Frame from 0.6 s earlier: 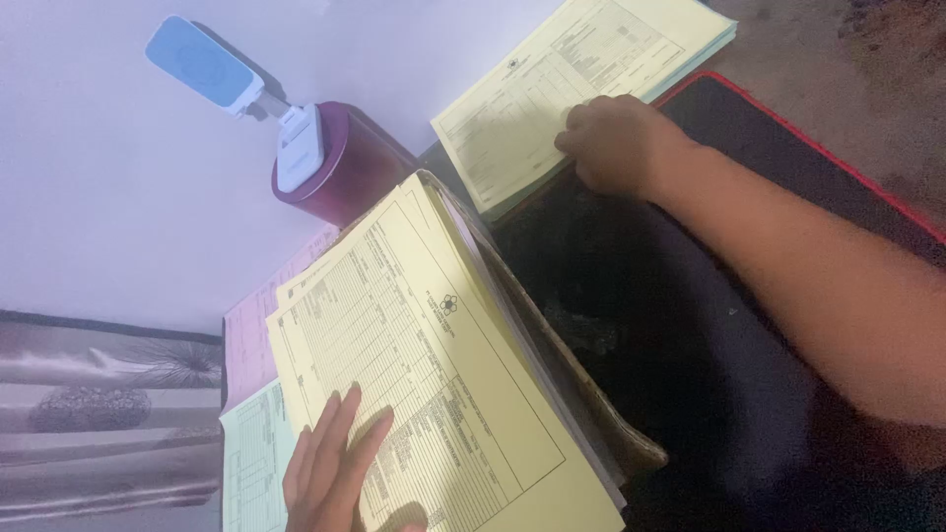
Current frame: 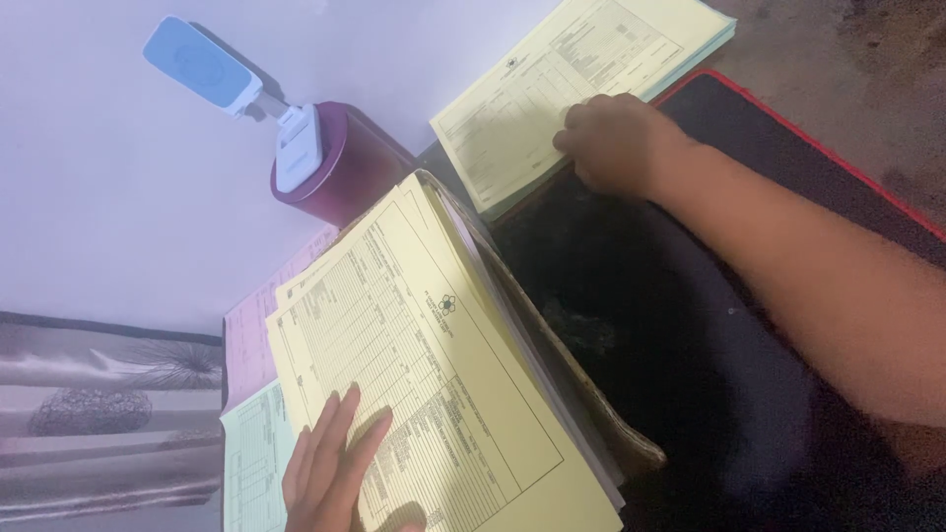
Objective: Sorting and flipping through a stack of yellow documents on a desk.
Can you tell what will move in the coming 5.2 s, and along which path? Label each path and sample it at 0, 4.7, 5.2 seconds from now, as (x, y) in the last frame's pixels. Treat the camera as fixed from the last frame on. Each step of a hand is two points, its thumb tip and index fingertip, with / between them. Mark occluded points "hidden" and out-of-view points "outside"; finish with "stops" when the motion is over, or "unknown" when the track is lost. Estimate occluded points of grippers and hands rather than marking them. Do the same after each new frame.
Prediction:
yellow printed form: (414, 369) (395, 390) (397, 376)
right hand: (583, 157)/(582, 155) outside outside

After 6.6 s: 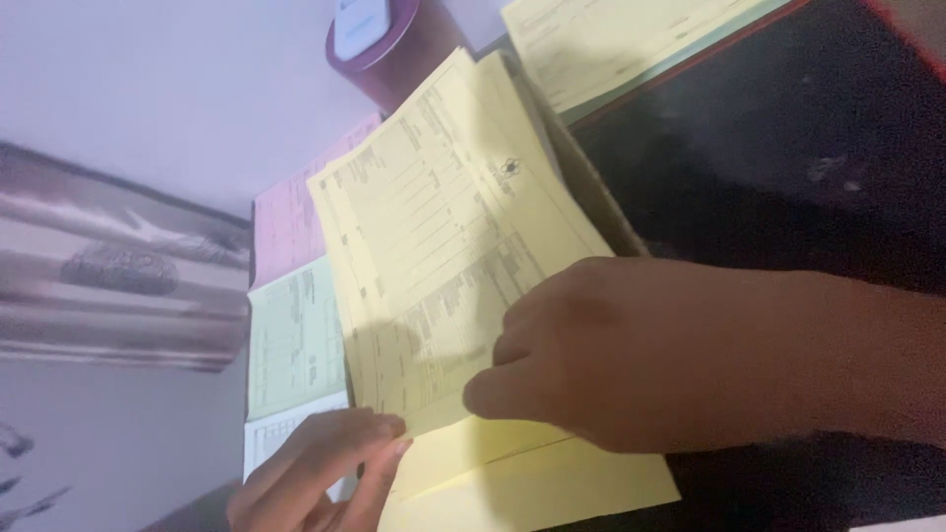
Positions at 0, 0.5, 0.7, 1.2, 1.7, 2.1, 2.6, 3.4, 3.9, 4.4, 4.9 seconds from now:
yellow printed form: (451, 259) (437, 264) (434, 264) (429, 267) (436, 270) (436, 271) (445, 327) (400, 317) (460, 180) (612, 27) (637, 9)
left hand: (401, 430)/(394, 435) (399, 435)/(392, 431) (403, 435)/(396, 431) (410, 438)/(403, 436) (407, 447)/(372, 458) (401, 463)/(371, 458) (369, 410)/(388, 400) (452, 434)/(446, 422) (454, 416)/(419, 356) (460, 427)/(444, 347) (460, 421)/(444, 346)
right hand: (557, 394)/(560, 406) (556, 399)/(574, 414) (572, 384)/(580, 408) (512, 436)/(523, 435) (482, 482)/(517, 459) (477, 496)/(524, 465) outside/(528, 520) (499, 366)/(535, 387) (535, 216)/(561, 241) (723, 17)/(709, 18) (723, 26)/(715, 13)

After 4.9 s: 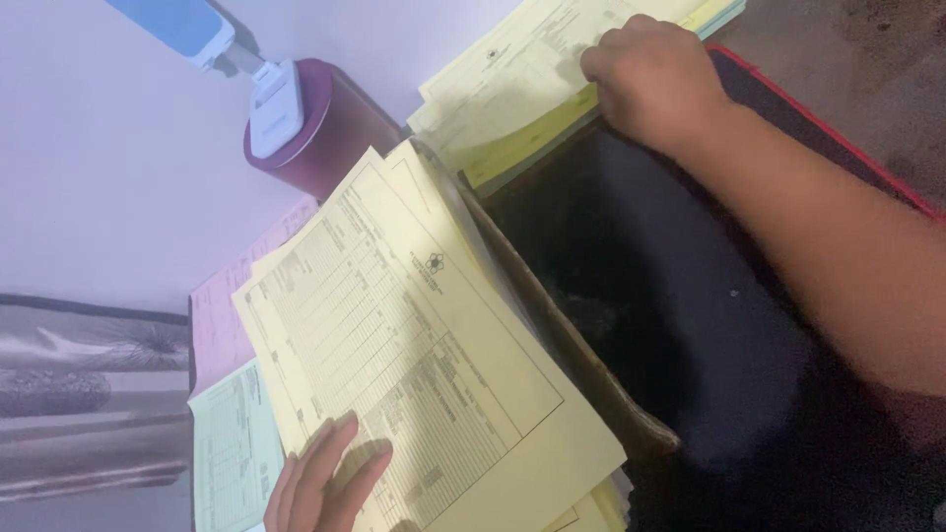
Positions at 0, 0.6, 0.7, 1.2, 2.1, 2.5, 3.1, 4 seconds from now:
yellow printed form: (535, 77) (553, 67) (552, 69) (554, 67) (553, 67) (563, 62) (573, 78) (573, 78)
yellow printed form: (392, 347) (392, 347) (392, 347) (392, 347) (392, 347) (392, 347) (400, 358) (316, 411)
left hand: outside/(393, 449) (402, 513)/(386, 460) (398, 505)/(384, 461) (397, 508)/(382, 459) (398, 512)/(383, 461) (399, 522)/(390, 454) outside/(388, 460) outside
right hand: (614, 85)/(605, 75) (617, 74)/(616, 74) (611, 78)/(613, 77) (615, 77)/(611, 78) (614, 91)/(614, 87) (579, 111)/(581, 107) (559, 316)/(525, 336) (413, 236)/(400, 238)

